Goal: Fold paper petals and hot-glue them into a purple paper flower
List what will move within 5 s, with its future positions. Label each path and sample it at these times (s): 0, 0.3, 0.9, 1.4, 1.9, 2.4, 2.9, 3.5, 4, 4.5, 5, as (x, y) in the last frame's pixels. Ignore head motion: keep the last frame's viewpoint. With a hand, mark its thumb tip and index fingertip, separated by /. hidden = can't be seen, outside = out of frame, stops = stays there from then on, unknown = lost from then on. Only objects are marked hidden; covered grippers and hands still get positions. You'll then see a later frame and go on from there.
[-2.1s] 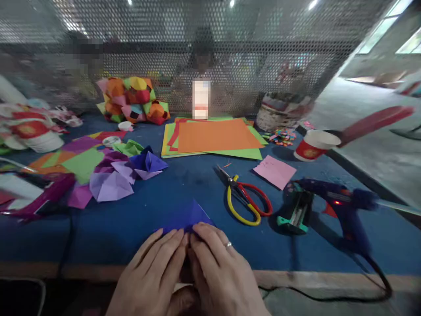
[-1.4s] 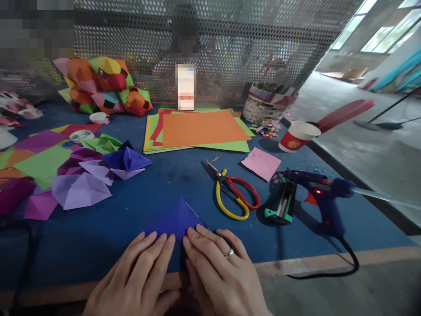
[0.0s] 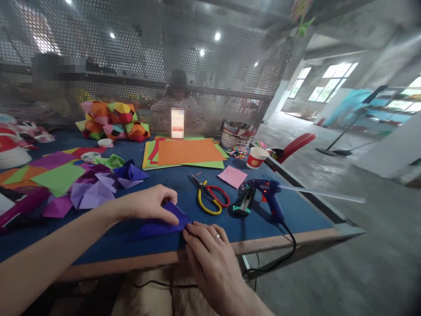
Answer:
dark purple folded paper sheet: (166, 221) (166, 221) (152, 188) (141, 180) (144, 182) stops
scissors with yellow and red handles: (207, 192) (207, 192) (203, 192) (180, 173) (183, 192) stops
left hand: (180, 225)/(170, 212) (180, 227)/(176, 216) (165, 189)/(167, 192) (159, 179)/(159, 181) (159, 185)/(158, 186) (158, 185)/(159, 185) (158, 188)/(154, 189) (156, 186)/(155, 188) (157, 186)/(153, 189) stops
right hand: (191, 242)/(180, 232) (192, 247)/(180, 235) (211, 201)/(205, 185) (175, 178)/(178, 167) (170, 200)/(180, 182) (173, 199)/(181, 185) (172, 201)/(181, 186) (172, 200)/(181, 186) (173, 199)/(181, 185) (174, 198)/(181, 185) (175, 196)/(181, 184)

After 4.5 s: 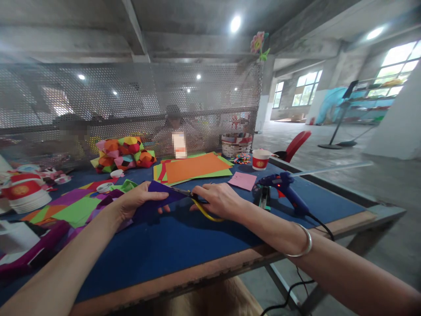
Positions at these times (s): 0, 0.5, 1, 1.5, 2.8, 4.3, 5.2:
dark purple folded paper sheet: (158, 197) (158, 197) (157, 197) (161, 198) (165, 199) stops
scissors with yellow and red handles: (197, 200) (197, 200) (196, 199) (196, 201) (195, 201) (196, 203) (206, 190)
left hand: (172, 196)/(170, 200) (173, 197)/(169, 203) (172, 196)/(169, 201) (175, 202)/(174, 203) (178, 202)/(178, 204) (179, 202)/(178, 206) (182, 195)/(180, 199)
right hand: (190, 209)/(194, 195) (191, 206)/(194, 194) (188, 210)/(194, 194) (187, 213)/(194, 195) (187, 211)/(193, 195) (189, 211)/(193, 197) (192, 181)/(195, 194)

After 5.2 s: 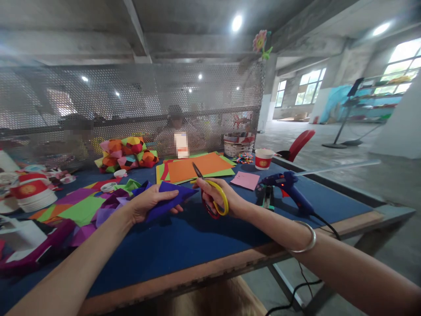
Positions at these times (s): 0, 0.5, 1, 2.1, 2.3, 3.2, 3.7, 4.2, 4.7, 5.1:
dark purple folded paper sheet: (168, 198) (172, 189) (175, 186) (173, 188) (174, 190) (180, 207) (177, 229) stops
scissors with yellow and red handles: (209, 190) (210, 191) (213, 187) (209, 184) (210, 188) (228, 188) (214, 191) (199, 195) (195, 203) (211, 190)
left hand: (185, 194)/(183, 199) (176, 190)/(182, 179) (178, 184)/(175, 178) (177, 187)/(176, 183) (177, 187)/(178, 183) (186, 201)/(187, 194) (187, 221)/(188, 218) (185, 223)/(191, 214) (183, 226)/(190, 217) (183, 225)/(193, 212)
right hand: (195, 181)/(198, 194) (194, 190)/(199, 193) (198, 175)/(199, 186) (199, 187)/(203, 184) (211, 190)/(210, 183) (199, 196)/(192, 198) (213, 191)/(215, 187) (189, 192)/(190, 190) (186, 203)/(187, 198) (201, 190)/(204, 188)

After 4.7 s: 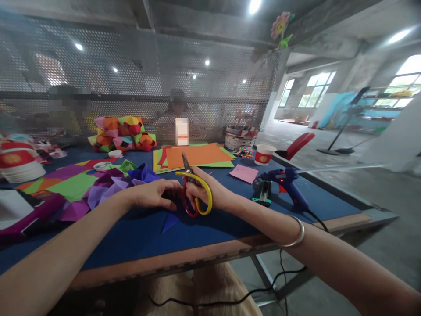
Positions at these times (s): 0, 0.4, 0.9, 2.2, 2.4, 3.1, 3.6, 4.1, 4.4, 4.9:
dark purple folded paper sheet: (174, 214) (174, 214) (174, 214) (174, 214) (174, 214) (174, 214) (179, 207) (175, 195) (180, 197) (179, 190)
scissors with yellow and red handles: (194, 188) (211, 177) (212, 175) (182, 192) (199, 183) (211, 182) (215, 181) (218, 180) stops
right hand: (183, 188)/(185, 183) (200, 177)/(203, 175) (202, 174)/(205, 172) (170, 191)/(176, 193) (189, 180)/(191, 181) (210, 180)/(209, 177) (202, 177)/(200, 176) (197, 184)/(192, 186) (198, 182)/(194, 185) (198, 176)/(195, 183)

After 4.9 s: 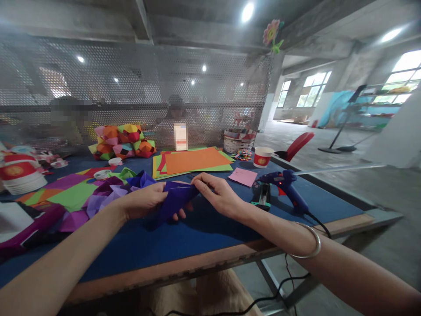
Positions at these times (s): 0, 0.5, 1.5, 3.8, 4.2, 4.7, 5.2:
dark purple folded paper sheet: (175, 197) (178, 191) (174, 191) (180, 206) (176, 204) (185, 204) (186, 207)
left hand: (187, 196)/(193, 197) (186, 190)/(185, 178) (181, 185)/(182, 183) (175, 224)/(168, 206) (171, 220)/(166, 220) (173, 215)/(178, 223) (170, 220)/(172, 227)
right hand: (195, 182)/(192, 189) (191, 194)/(189, 180) (194, 206)/(178, 200) (189, 219)/(196, 213) (196, 217)/(191, 218) (191, 220)/(196, 221) (197, 209)/(196, 216)

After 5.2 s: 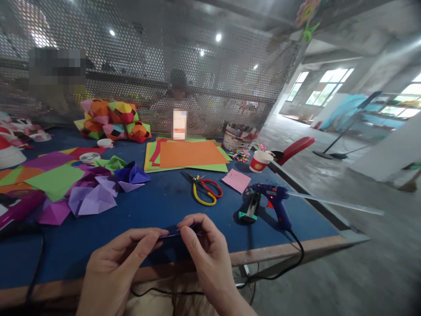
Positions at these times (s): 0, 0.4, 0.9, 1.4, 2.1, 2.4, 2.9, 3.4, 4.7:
dark purple folded paper sheet: (171, 234) (171, 236) (171, 244) (169, 231) (173, 227) (172, 232) (175, 228) (173, 229) (167, 230)
left hand: (155, 233)/(157, 235) (154, 232)/(155, 237) (159, 228)/(157, 237) (156, 218)/(152, 230) (147, 246)/(173, 235) (146, 265)/(174, 243) (159, 269)/(176, 243) (161, 271)/(174, 241) (159, 276)/(169, 243)
right hand: (184, 226)/(183, 230) (183, 227)/(180, 233) (186, 223)/(179, 225) (181, 213)/(180, 219) (181, 214)/(180, 218) (181, 214)/(181, 216) (176, 227)/(181, 207) (176, 230)/(183, 203) (211, 196)/(202, 186)

